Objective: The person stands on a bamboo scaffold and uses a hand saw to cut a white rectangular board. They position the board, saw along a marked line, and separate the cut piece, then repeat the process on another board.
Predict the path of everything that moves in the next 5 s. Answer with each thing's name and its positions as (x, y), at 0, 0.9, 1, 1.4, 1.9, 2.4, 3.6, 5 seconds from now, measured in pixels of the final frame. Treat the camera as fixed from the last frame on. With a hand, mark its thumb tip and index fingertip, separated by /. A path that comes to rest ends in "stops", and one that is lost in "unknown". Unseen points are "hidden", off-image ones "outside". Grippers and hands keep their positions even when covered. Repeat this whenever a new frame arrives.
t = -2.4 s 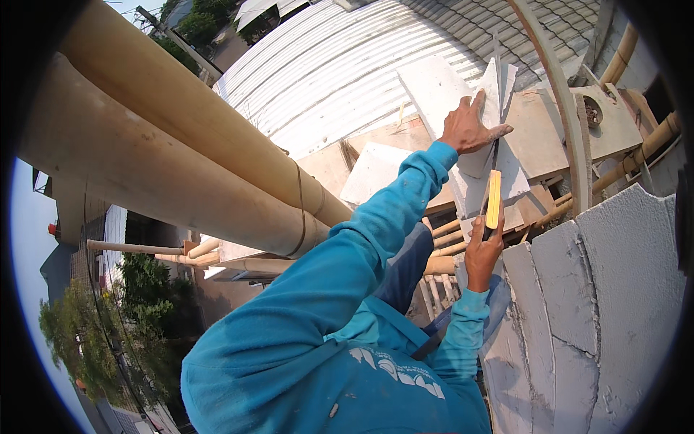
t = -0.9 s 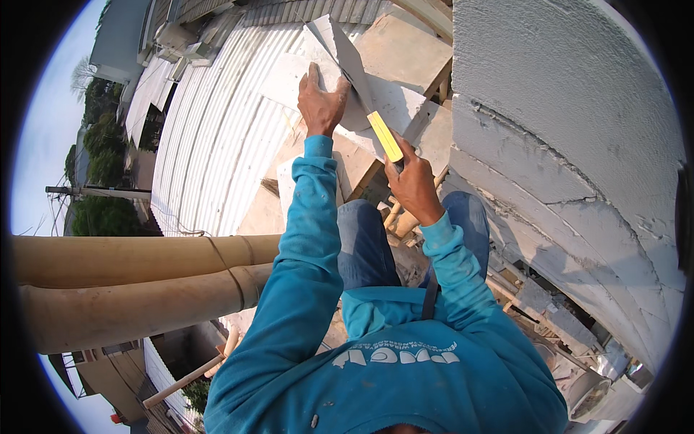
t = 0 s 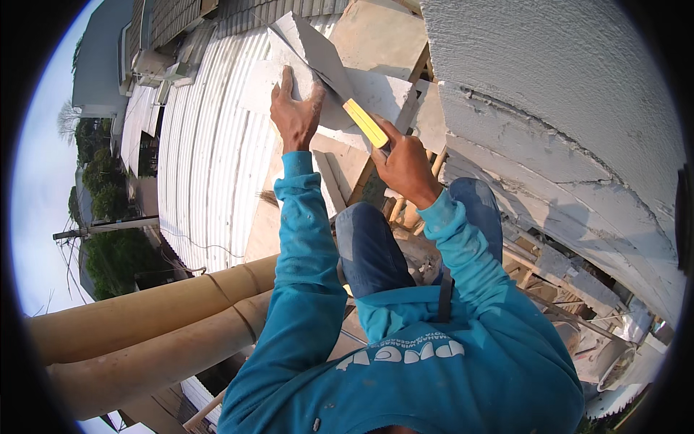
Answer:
hand saw with yellow handle: (347, 103) (375, 159) (336, 91) (381, 162) (377, 154) (382, 151) (322, 88) (347, 92)
left hand: (316, 85)/(281, 72) (311, 86)/(281, 71) (313, 83)/(283, 67) (313, 85)/(284, 68) (314, 81)/(287, 64) (322, 80)/(292, 63) (307, 80)/(283, 65) (333, 74)/(305, 63)
right hand: (375, 165)/(378, 128) (394, 203)/(398, 166) (364, 150)/(366, 114) (397, 201)/(397, 167) (389, 195)/(394, 161) (394, 198)/(399, 163) (347, 126)/(348, 96) (384, 153)/(384, 122)

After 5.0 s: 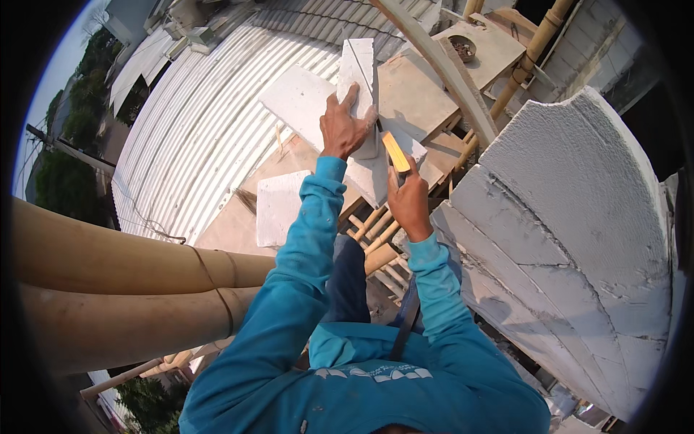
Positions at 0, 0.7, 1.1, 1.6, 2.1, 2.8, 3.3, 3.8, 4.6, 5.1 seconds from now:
hand saw with yellow handle: (384, 132) (383, 139) (400, 220) (401, 237) (404, 253) (418, 258) (410, 254) (445, 249) (447, 233) (460, 215)
right hand: (393, 195)/(403, 170) (389, 185)/(400, 162) (403, 280)/(415, 254) (400, 301)/(411, 274) (401, 315)/(410, 302) (420, 325)/(422, 318) (447, 301)/(430, 296) (458, 305)/(448, 295) (460, 291)/(445, 290) (486, 287)/(440, 252)

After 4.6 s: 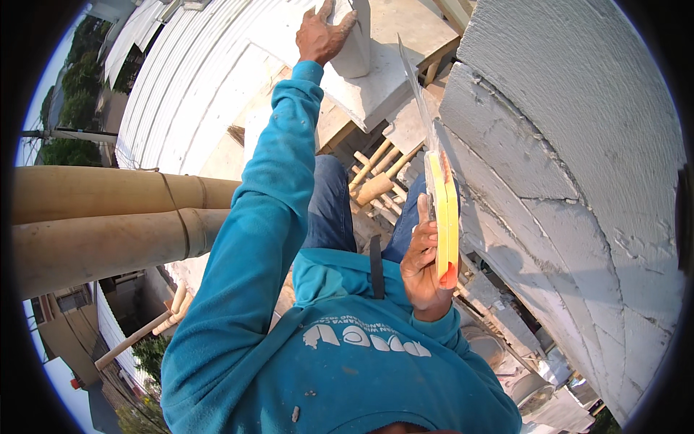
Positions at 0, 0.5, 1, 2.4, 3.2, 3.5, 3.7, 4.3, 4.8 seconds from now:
hand saw with yellow handle: (434, 152) (443, 125) hidden (442, 134) (425, 162) (428, 172) (401, 167) (384, 164) (395, 170)
right hand: (450, 222)/(430, 219) (476, 215)/(423, 171) unknown

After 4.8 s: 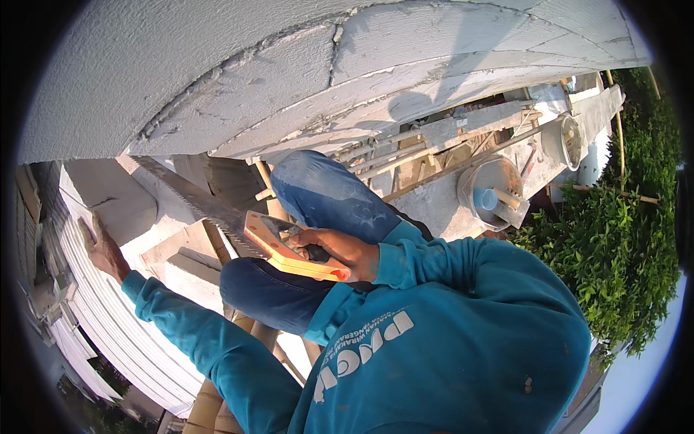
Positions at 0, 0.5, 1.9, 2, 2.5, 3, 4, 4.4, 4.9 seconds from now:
hand saw with yellow handle: (239, 226) (198, 232) (147, 229) (145, 227) (109, 215) (48, 209) (59, 209) (58, 206) (65, 195)
white block with saw cut: (108, 204) (92, 201) (92, 190) (91, 189) (91, 188) (95, 187) (103, 177) (102, 175) (102, 171)
left hand: (94, 216)/(84, 215) (111, 207)/(87, 226) (124, 197)/(93, 222) (123, 196)/(93, 221) (123, 197)/(95, 220) (125, 195)/(95, 217) (98, 191)/(119, 201) (102, 189)/(120, 200) (103, 186)/(121, 198)
right hand: (295, 240)/(295, 247) (267, 244)/(268, 254) (187, 321)/(216, 275) (181, 317)/(213, 267) (113, 305)/(147, 248) (38, 259)/(48, 222) (48, 219)/(61, 181) (56, 211)/(55, 190) (67, 204)/(69, 182)

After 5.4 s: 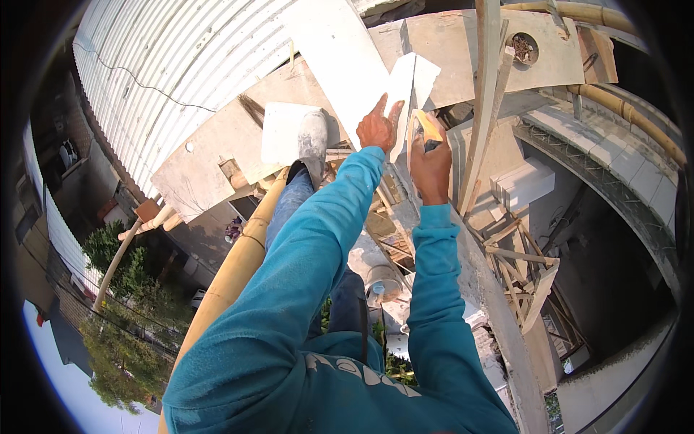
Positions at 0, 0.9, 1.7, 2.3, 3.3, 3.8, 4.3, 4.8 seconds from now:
hand saw with yellow handle: (415, 111) (414, 135) (408, 154) (388, 206) (381, 214) (384, 199) (392, 168) (393, 151)
white block with saw cut: (410, 92) (409, 94) (401, 98) (397, 92) (398, 93) (394, 94) (400, 96) (406, 98)
left hand: (401, 105)/(382, 98) (400, 102)/(379, 96) (396, 99)/(374, 94) (396, 86)/(361, 82) (394, 93)/(366, 103) (393, 96)/(363, 101) (397, 91)/(369, 99) (398, 95)/(371, 103)
right hand: (415, 138)/(427, 117) (407, 173)/(423, 148) (391, 200)/(413, 176) (371, 242)/(392, 219) (368, 244)/(391, 221) (371, 232)/(390, 212) (372, 216)/(391, 194) (374, 200)/(390, 180)

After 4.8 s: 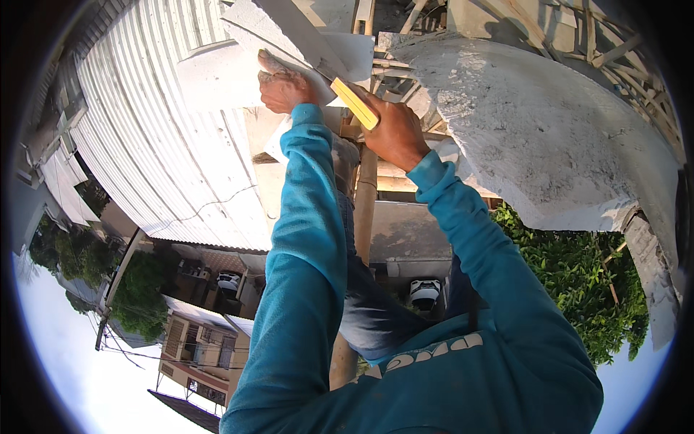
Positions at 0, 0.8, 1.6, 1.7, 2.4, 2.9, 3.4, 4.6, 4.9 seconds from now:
hand saw with yellow handle: (333, 81) (388, 154) (363, 140) (359, 133) (358, 108) (347, 87) (337, 79) (380, 136) (363, 96)
white block with saw cut: (280, 39) (274, 49) (276, 51) (276, 53) (289, 51) (294, 48) (291, 46) (284, 49) (285, 44)
left hand: (260, 54)/(277, 75) (259, 60)/(268, 78) (277, 58)/(233, 62) (274, 61)/(236, 61) (271, 52)/(277, 74) (269, 45)/(275, 69) (260, 42)/(266, 64) (261, 53)/(254, 72) (276, 54)/(270, 70)
right hand: (377, 137)/(370, 103) (402, 194)/(398, 157) (384, 192)/(387, 155) (383, 187)/(385, 150) (387, 160)/(383, 129) (376, 134)/(373, 102) (369, 121)/(362, 85) (404, 190)/(406, 157) (394, 140)/(385, 109)

